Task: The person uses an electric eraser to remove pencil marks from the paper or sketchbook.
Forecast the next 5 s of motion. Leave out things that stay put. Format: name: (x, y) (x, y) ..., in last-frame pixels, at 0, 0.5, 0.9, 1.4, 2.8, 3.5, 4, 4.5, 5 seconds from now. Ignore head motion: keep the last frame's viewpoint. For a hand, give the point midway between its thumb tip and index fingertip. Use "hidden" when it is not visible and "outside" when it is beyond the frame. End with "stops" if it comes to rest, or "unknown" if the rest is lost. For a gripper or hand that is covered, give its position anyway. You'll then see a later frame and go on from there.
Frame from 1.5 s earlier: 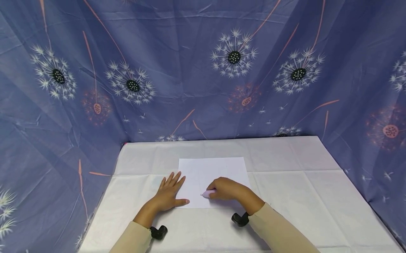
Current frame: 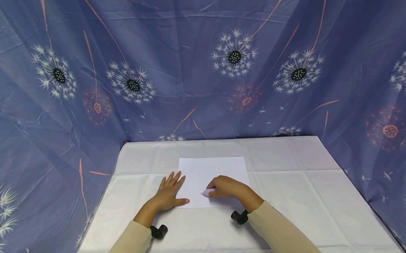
lavender electric eraser: (209, 192) (208, 186) (208, 188) (208, 186) (207, 183) stops
right hand: (211, 196) (210, 189) (210, 190) (209, 188) (209, 184) stops

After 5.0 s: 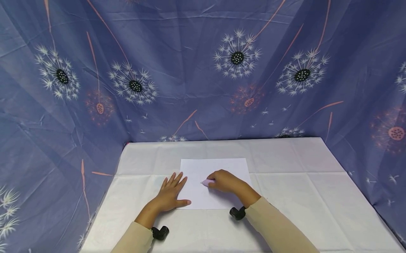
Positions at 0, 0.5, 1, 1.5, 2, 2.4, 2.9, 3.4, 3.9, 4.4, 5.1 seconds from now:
lavender electric eraser: (209, 183) (209, 183) (208, 181) (208, 179) (207, 178) (208, 179) (207, 176) stops
right hand: (211, 185) (211, 184) (211, 182) (210, 180) (210, 179) (210, 180) (210, 177) stops

